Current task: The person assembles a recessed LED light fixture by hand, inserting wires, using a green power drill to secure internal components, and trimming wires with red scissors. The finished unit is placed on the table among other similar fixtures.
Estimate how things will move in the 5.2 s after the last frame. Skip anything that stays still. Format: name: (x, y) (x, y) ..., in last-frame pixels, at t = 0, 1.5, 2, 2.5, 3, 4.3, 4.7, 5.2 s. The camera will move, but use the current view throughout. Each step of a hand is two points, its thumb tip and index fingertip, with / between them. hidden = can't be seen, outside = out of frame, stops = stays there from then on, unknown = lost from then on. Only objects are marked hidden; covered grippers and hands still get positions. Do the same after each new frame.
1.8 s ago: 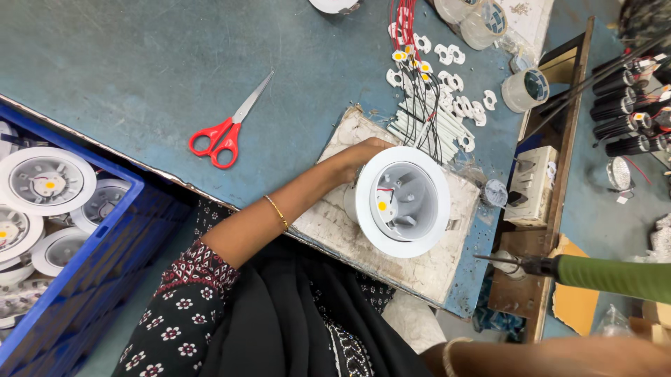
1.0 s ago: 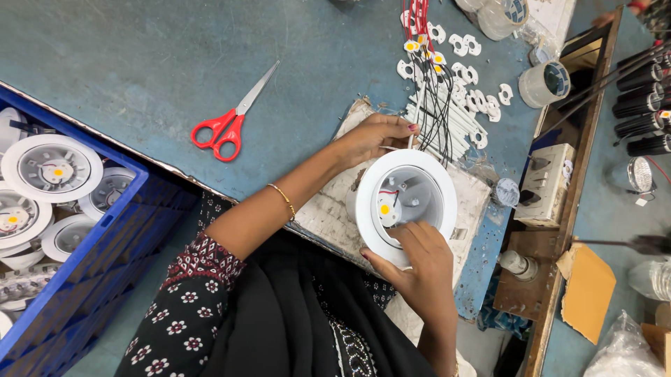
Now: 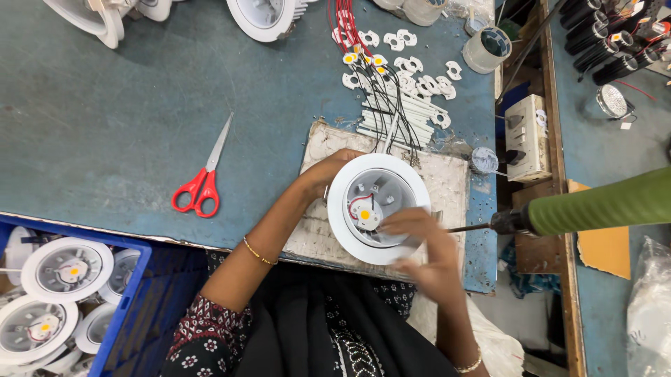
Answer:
white round LED light fixture: (379, 207) (370, 214) (372, 211) (372, 210) (371, 211) (374, 205) (369, 209) (364, 210)
green electric screwdriver: (587, 209) (587, 209) (587, 209) (587, 209) (587, 209) (587, 209) (587, 209) outside
left hand: (371, 170)/(381, 169) (345, 231)/(334, 185) (346, 228)/(336, 183) (347, 225)/(337, 182) (346, 224)/(337, 181) (372, 199)/(362, 136) (369, 197)/(354, 155) (368, 195)/(354, 158)
right hand: (396, 244)/(398, 223) (388, 172)/(378, 167) (388, 175)/(380, 173) (386, 175)/(377, 176) (391, 170)/(381, 174) (415, 148)/(402, 157) (662, 216)/outside outside

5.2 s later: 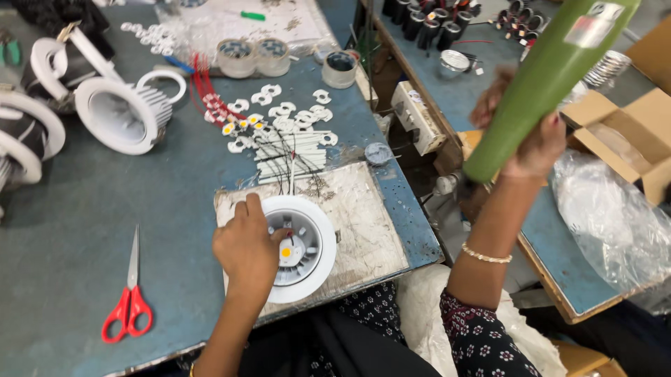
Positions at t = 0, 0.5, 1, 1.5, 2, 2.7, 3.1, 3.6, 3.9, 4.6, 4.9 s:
white round LED light fixture: (290, 248) (295, 246) (296, 247) (293, 248) (286, 252) (265, 270) (258, 275) (281, 258) (280, 258) (278, 268) (284, 267)
green electric screwdriver: (535, 84) (402, 124) (336, 106) (320, 111) (274, 111) (53, 101) (14, 71) (59, 11) (91, 1) (86, 92) (107, 130)
left hand: (289, 233)/(257, 210) (292, 232)/(259, 206) (291, 233)/(260, 209) (289, 234)/(256, 212) (282, 236)/(245, 206) (256, 241)/(229, 232) (250, 242)/(222, 238) (264, 232)/(241, 197) (263, 239)/(266, 227) (246, 237)/(242, 231) (254, 236)/(246, 221)
right hand: (559, 116)/(512, 99) (545, 101)/(409, 125) (378, 128)/(307, 140) (348, 140)/(283, 147) (336, 145)/(271, 146) (246, 162)/(193, 132) (246, 151)/(195, 121) (293, 121)/(230, 93) (337, 112)/(253, 76) (262, 161)/(225, 146) (252, 182)/(217, 148)

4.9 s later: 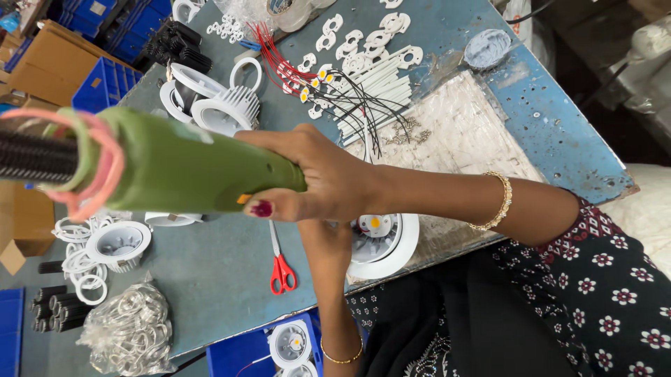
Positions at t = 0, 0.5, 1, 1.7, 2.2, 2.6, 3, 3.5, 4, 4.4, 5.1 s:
white round LED light fixture: (379, 235) (379, 235) (374, 229) (374, 227) (368, 224) (362, 219) (371, 211) (382, 210) stops
green electric screwdriver: (189, 165) (186, 147) (292, 72) (306, 55) (364, 57) (372, 54) (261, 148) (320, 120) (333, 140) (406, 121) (346, 114)
left hand: (345, 207)/(334, 194) (347, 207)/(337, 198) (352, 207)/(356, 196) (365, 200)/(360, 185) (360, 198)/(356, 184) (332, 194)/(325, 167) (346, 197)/(371, 149) (344, 190)/(381, 148) (348, 191)/(384, 148) stops
right hand: (255, 213)/(234, 174) (257, 200)/(244, 163) (329, 111)/(301, 125) (359, 102)/(306, 124) (389, 59)/(329, 90) (404, 19)/(327, 83) (381, 62)/(316, 77) (439, 95)/(368, 106) (426, 109)/(366, 103) (434, 55)/(497, 90) (447, 66)/(394, 77)

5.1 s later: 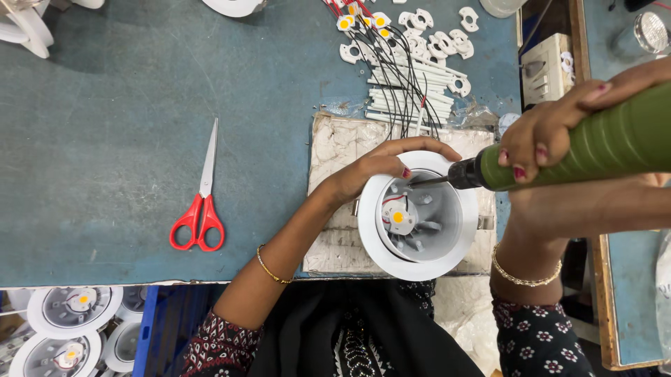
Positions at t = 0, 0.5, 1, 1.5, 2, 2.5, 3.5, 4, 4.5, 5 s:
white round LED light fixture: (417, 216) (417, 214) (416, 215) (417, 214) (413, 214) (427, 205) (419, 213) stops
green electric screwdriver: (587, 142) (598, 117) (612, 101) outside stops
red-handled scissors: (203, 196) (203, 196) (203, 196) (203, 196) (203, 196) (203, 196) (201, 208) (482, 242) (426, 255) (421, 265)
left hand: (402, 178)/(453, 160) (403, 176)/(452, 158) (402, 175)/(451, 157) (400, 170)/(445, 149) (403, 169)/(443, 150) (413, 157)/(451, 144) (397, 161)/(429, 155) (329, 176)/(353, 176) (434, 296)/(434, 311) (414, 292)/(386, 334)
right hand: outside/(575, 127) outside/(561, 111) outside/(569, 111) outside (411, 216)/(409, 198) (239, 256)/(194, 217) (230, 219)/(220, 215) (536, 330)/(531, 324) (433, 331)/(458, 300) (457, 332)/(464, 311)

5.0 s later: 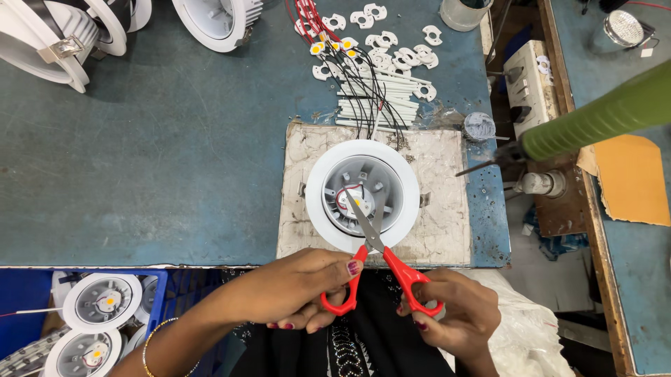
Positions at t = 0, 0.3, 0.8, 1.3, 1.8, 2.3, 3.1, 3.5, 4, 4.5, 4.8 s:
white round LED light fixture: (362, 196) (362, 196) (362, 196) (362, 196) (362, 196) (362, 196) (362, 196) (362, 196) (362, 196) (370, 200) (394, 209)
red-handled scissors: (374, 245) (374, 239) (373, 234) (369, 232) (370, 229) (369, 227) (369, 233) (369, 232) (377, 234) (394, 234) (421, 244)
left hand: (353, 261)/(331, 302) (362, 256)/(345, 294) (358, 248)/(344, 284) (357, 247)/(357, 284) (359, 244)/(373, 277) (357, 244)/(358, 276) (359, 247)/(354, 286) (358, 244)/(354, 279) (331, 230)/(337, 249) (341, 195)/(349, 166) (373, 202)/(379, 166)
right hand: (408, 307)/(417, 289) (397, 302)/(411, 283) (391, 296)/(407, 282) (382, 293)/(399, 279) (381, 287)/(399, 275) (378, 285)/(394, 272) (360, 304)/(379, 245) (345, 310)/(366, 231) (363, 297)/(368, 234) (400, 307)/(391, 243) (438, 320)/(420, 249)

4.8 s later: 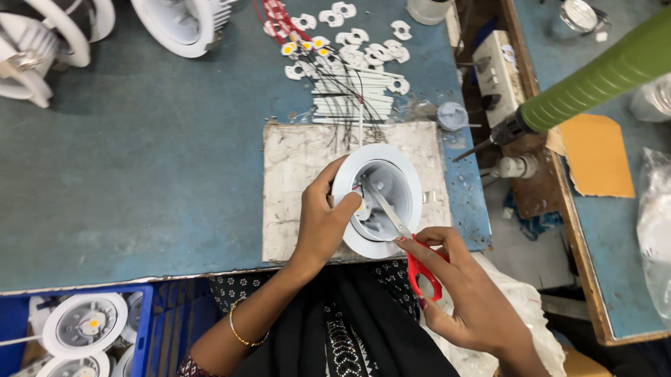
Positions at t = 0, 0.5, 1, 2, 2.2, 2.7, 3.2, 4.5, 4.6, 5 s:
white round LED light fixture: (375, 201) (381, 200) (379, 199) (373, 191) (373, 192) (363, 193) (354, 188) (344, 181) stops
red-handled scissors: (404, 234) (411, 233) (413, 234) (407, 223) (407, 223) (403, 219) (391, 214) (396, 190) (401, 188) (401, 176)
left hand: (355, 196)/(357, 161) (362, 189)/(365, 157) (361, 189)/(366, 157) (352, 178)/(359, 151) (352, 181)/(361, 154) (338, 180)/(351, 148) (330, 173)/(338, 149) (314, 167)/(319, 159) stops
right hand: (425, 305)/(403, 237) (414, 280)/(410, 247) (410, 274)/(416, 221) (416, 266)/(415, 211) (414, 266)/(411, 214) (411, 260)/(408, 212) (398, 256)/(397, 211) (415, 233)/(391, 187) (418, 226)/(391, 183) (425, 202)/(391, 172)

